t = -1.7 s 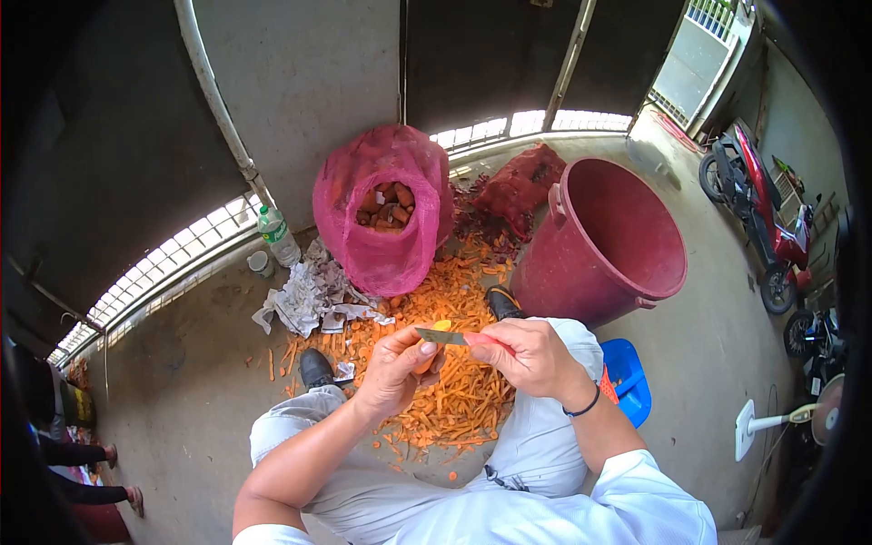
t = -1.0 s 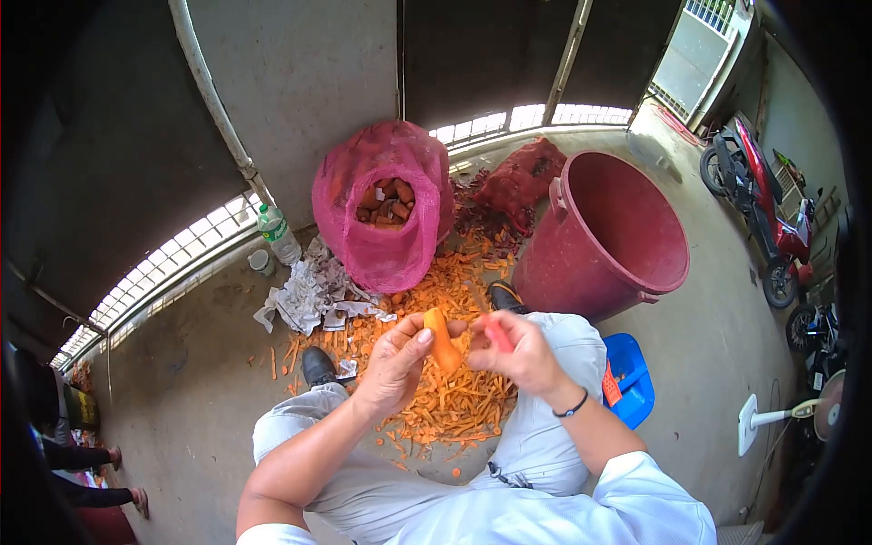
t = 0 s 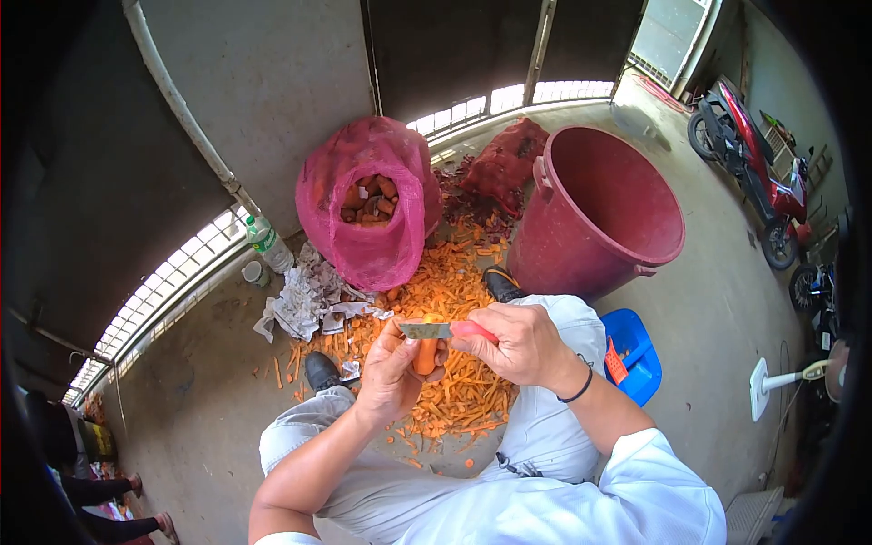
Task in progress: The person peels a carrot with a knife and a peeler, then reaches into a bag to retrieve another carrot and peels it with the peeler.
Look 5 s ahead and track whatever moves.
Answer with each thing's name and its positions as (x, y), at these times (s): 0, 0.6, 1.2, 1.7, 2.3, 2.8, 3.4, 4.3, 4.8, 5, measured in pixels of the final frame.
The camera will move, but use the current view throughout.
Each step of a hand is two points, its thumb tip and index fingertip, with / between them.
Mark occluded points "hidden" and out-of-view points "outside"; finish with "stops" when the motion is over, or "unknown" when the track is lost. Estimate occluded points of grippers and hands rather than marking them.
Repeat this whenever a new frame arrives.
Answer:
peeled orange carrot: (426, 347) (420, 346) (419, 362) (416, 363) (428, 359) (423, 331) (420, 335) (417, 349) (418, 346) (422, 366)
knife with red handle: (452, 330) (481, 312) (460, 350) (459, 346) (471, 331) (457, 323) (444, 344) (444, 356) (444, 353) (469, 308)
left hand: (413, 338)/(421, 322) (404, 333)/(418, 322) (397, 353)/(416, 334) (404, 348)/(407, 338) (428, 340)/(429, 335) (430, 337)/(425, 308) (420, 339)/(426, 330) (414, 361)/(417, 348) (441, 362)/(432, 359) (446, 369)/(434, 369)
right hand: (457, 345)/(473, 331) (487, 317)/(492, 313) (467, 368)/(487, 352) (467, 361)/(476, 348) (458, 357)/(458, 344) (444, 351)/(439, 347) (453, 360)/(469, 349) (450, 375)/(478, 359) (453, 368)/(477, 356) (475, 322)/(492, 319)

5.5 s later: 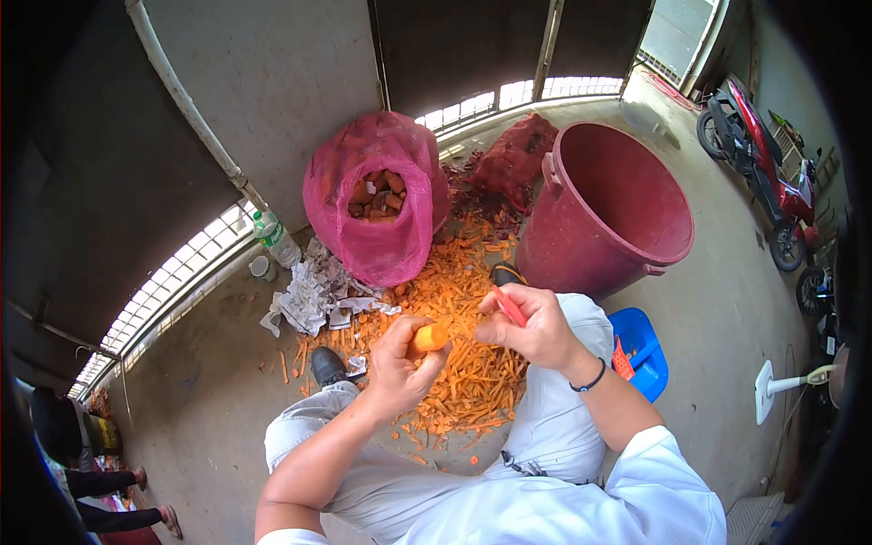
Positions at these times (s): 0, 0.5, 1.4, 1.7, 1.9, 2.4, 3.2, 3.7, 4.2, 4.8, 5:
peeled orange carrot: (428, 339) (447, 343) (446, 339) (454, 323) (449, 331) (454, 328) (495, 289) (642, 219) hidden hidden hidden
knife with red handle: (501, 298) (475, 315) (477, 291) (489, 279) (488, 281) (483, 284) (551, 253) (687, 229) (642, 330) hidden hidden
orange Y-shaped peeler: (621, 361) (621, 361) (621, 361) (621, 361) (621, 361) (621, 361) (621, 361) (621, 361) (621, 361) (624, 332) (616, 261)
left hand: (441, 346)/(431, 329) (459, 359)/(448, 328) (431, 320)/(437, 328) (435, 315)/(444, 320) (435, 317)/(446, 324) (437, 322)/(440, 319) (408, 264)/(421, 275) (453, 270)/(448, 284) (452, 274)/(445, 296) (403, 284)/(391, 277) (383, 275)/(376, 271)
right hand: (477, 335)/(483, 315) (459, 359)/(453, 325) (453, 327)/(449, 328) (467, 310)/(461, 313) (466, 314)/(461, 313) (461, 311)/(462, 312) (519, 271)/(510, 274) (663, 222)/(659, 221) (643, 341)/(650, 335) (620, 346)/(625, 329) (618, 278)/(615, 263)

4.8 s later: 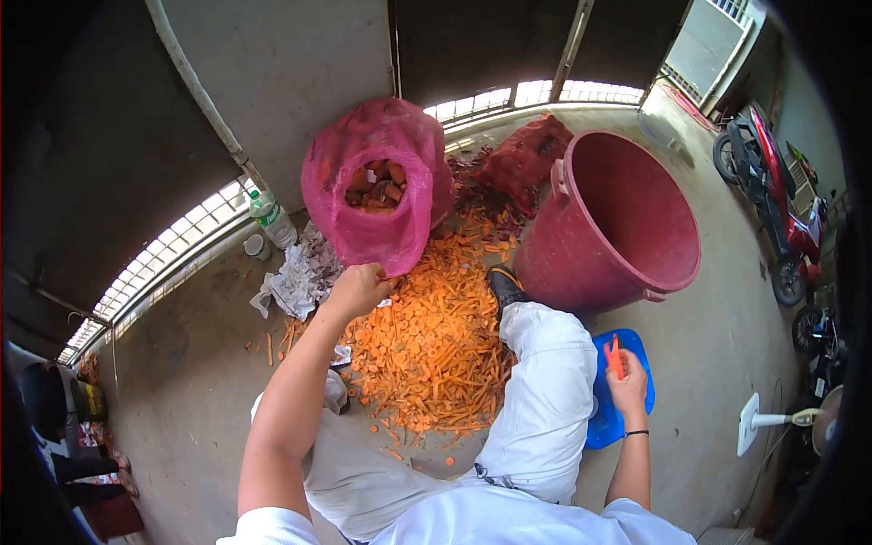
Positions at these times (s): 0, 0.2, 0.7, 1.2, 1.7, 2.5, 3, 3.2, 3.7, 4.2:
orange Y-shaped peeler: (614, 360) (619, 298) (472, 217) (490, 215) (489, 220) (506, 207) (478, 230) (437, 276) (423, 261) (419, 305)
tapered orange carrot: hidden hidden hidden hidden hidden (378, 184) (444, 242) (409, 284) (361, 306) (382, 314)
left hand: (390, 284)/(379, 275) (373, 270)/(365, 265) (390, 186)/(387, 185) (400, 169)/(387, 167) (385, 172)/(381, 173) (388, 202)/(387, 197) (438, 268)/(436, 259) (389, 277)/(423, 278) (352, 283)/(371, 281) (376, 287)/(388, 289)
right hand: (608, 370)/(617, 353) (615, 308)/(615, 290) (472, 230)/(474, 216) (491, 232)/(492, 216) (488, 240)/(490, 218) (498, 223)/(504, 217) (440, 263)/(458, 238) (423, 298)/(429, 267) (427, 283)/(432, 260) (424, 315)/(420, 294)

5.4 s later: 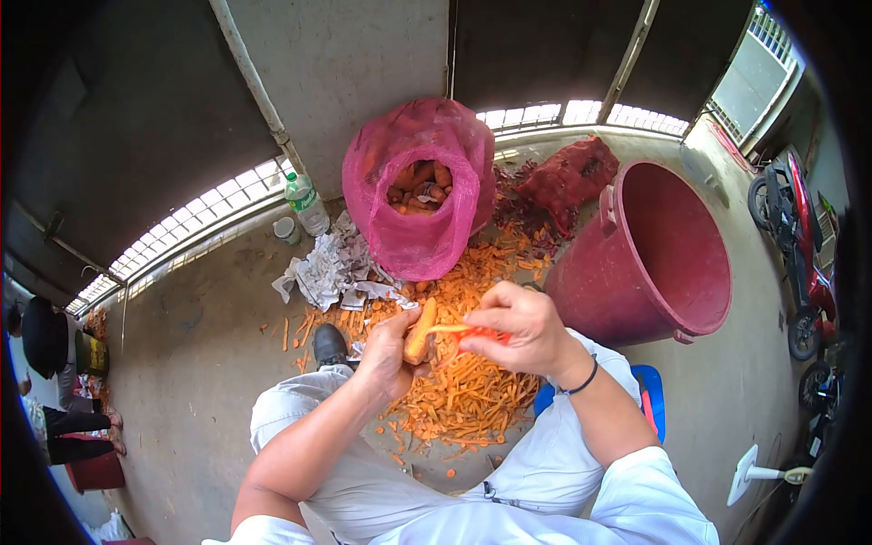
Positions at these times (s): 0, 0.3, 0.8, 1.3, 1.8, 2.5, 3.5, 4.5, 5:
orange Y-shaped peeler: (470, 335) (462, 341) (495, 294) (459, 340) (455, 347) (504, 302) (512, 303) (500, 309) (462, 353)
tapered orange carrot: (421, 331) (430, 337) (430, 341) (422, 334) (429, 335) (446, 365) (437, 352) stops
left hand: (417, 307)/(430, 318) (425, 311)/(438, 319) (429, 314)/(440, 326) (417, 306)/(432, 315) (423, 311)/(430, 324) (445, 337)/(458, 343) (435, 326)/(446, 338) (423, 320)/(440, 331) (426, 326)/(441, 333)
right hand: (470, 344)/(474, 321) (463, 351)/(467, 329) (499, 305)/(500, 283) (479, 328)/(477, 317) (473, 338)/(472, 326) (519, 293)/(518, 283) (522, 289)/(521, 280) (511, 297)/(513, 287) (473, 342)/(472, 332)

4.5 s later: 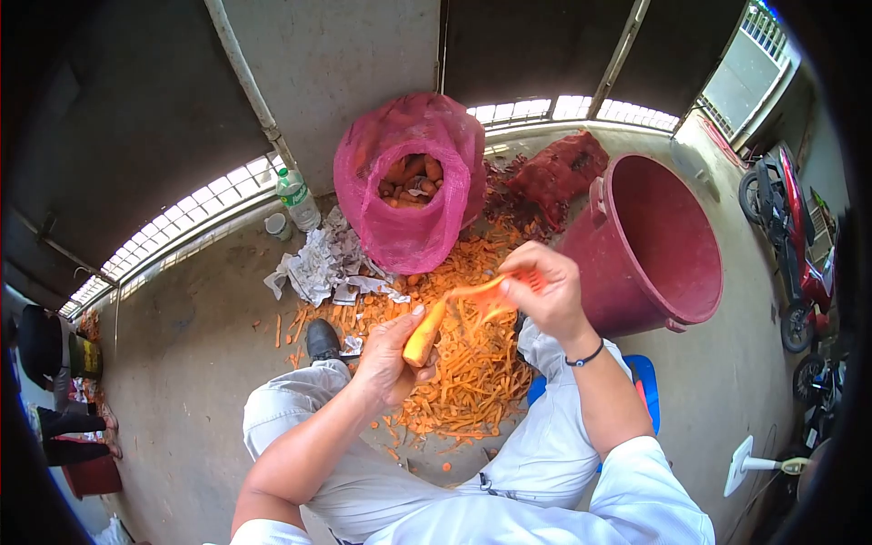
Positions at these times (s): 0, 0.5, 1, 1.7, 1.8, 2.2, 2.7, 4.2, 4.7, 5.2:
orange Y-shaped peeler: (493, 294) (457, 338) (495, 299) (501, 281) (492, 293) (457, 336) (512, 270) (447, 338) (509, 268) (452, 336)
right hand: (504, 283)/(506, 273) (468, 327)/(466, 316) (501, 288)/(502, 280) (516, 269)/(520, 262) (505, 280)/(508, 272) (466, 324)/(467, 313) (526, 259)/(528, 252) (459, 323)/(460, 315) (523, 256)/(525, 249) (462, 321)/(461, 311)

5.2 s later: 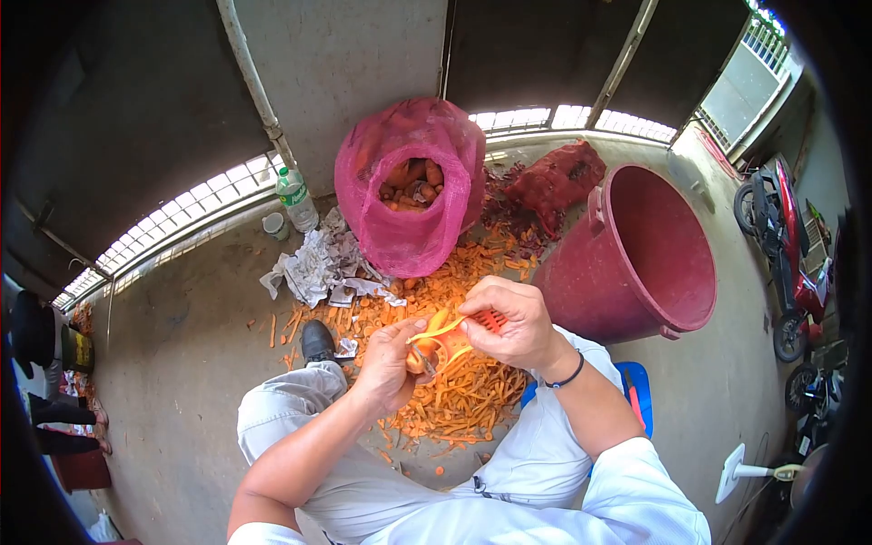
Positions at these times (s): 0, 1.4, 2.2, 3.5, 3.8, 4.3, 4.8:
knife with red handle: (632, 391) (632, 391) (632, 391) (632, 391) (632, 391) (633, 394) (639, 371)
orange Y-shaped peeler: (456, 337) (502, 288) (493, 295) (622, 313) (618, 404) (606, 420) (606, 420)
tapered orange carrot: (428, 341) (427, 344) (430, 349) (439, 329) (434, 354) (421, 357) (417, 360)
left hand: (422, 321)/(437, 321) (425, 324)/(438, 331) (425, 328)/(442, 332) (445, 335)/(444, 321) (437, 331)/(437, 334) (433, 341)/(430, 331) (429, 351)/(424, 340)
right hand: (466, 322)/(467, 312) (518, 276)/(522, 268) (504, 284)/(506, 276) (636, 307)/(640, 302) (630, 398)/(631, 399) (631, 404)/(639, 399) (630, 384)/(637, 371)

